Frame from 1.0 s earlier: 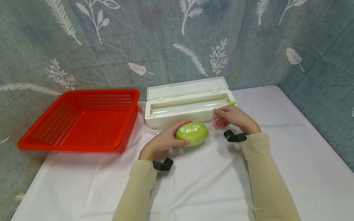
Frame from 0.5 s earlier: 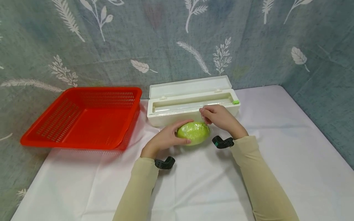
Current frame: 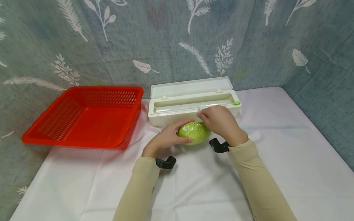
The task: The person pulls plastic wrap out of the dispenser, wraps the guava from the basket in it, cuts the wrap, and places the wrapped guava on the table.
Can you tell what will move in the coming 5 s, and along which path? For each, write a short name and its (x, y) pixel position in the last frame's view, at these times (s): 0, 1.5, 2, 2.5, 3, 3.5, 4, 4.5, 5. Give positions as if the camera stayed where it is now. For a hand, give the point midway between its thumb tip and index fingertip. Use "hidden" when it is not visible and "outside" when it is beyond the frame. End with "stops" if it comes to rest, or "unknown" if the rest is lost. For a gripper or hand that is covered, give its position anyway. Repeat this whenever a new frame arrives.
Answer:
clear plastic wrap sheet: (194, 130) (194, 131) (193, 131) (194, 132) (192, 131) (190, 132) stops
left hand: (186, 130) (186, 131) (185, 130) (186, 131) (186, 132) (181, 122) (156, 125) (166, 123) (169, 122)
right hand: (194, 119) (188, 148) (189, 149) (198, 128) (188, 132) stops

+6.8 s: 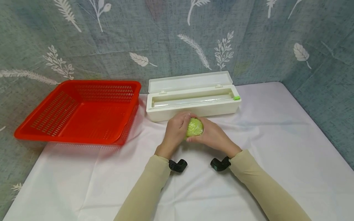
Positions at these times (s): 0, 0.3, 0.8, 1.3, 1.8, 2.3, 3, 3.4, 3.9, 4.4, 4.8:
clear plastic wrap sheet: (194, 126) (195, 126) (196, 128) (194, 127) (194, 128) (194, 127) (192, 129) (192, 132) stops
left hand: (186, 116) (190, 118) (196, 125) (194, 126) (192, 124) (188, 116) (191, 121) (189, 121) (191, 121) (189, 118) (183, 114)
right hand: (183, 128) (185, 127) (184, 126) (185, 125) (185, 123) (188, 119) (192, 117) (193, 117) (195, 117) (190, 127) (189, 129)

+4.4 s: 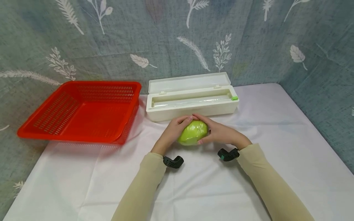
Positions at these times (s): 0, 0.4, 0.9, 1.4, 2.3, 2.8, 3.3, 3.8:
green guava: (193, 133) (193, 133) (194, 133) (194, 135) (192, 140) (193, 129) (194, 132) (194, 136)
clear plastic wrap sheet: (193, 133) (193, 133) (194, 133) (194, 135) (192, 140) (193, 128) (194, 131) (194, 135)
left hand: (188, 117) (182, 114) (188, 118) (190, 123) (191, 129) (190, 121) (190, 125) (190, 129)
right hand: (189, 127) (188, 128) (190, 129) (190, 132) (189, 135) (191, 128) stops

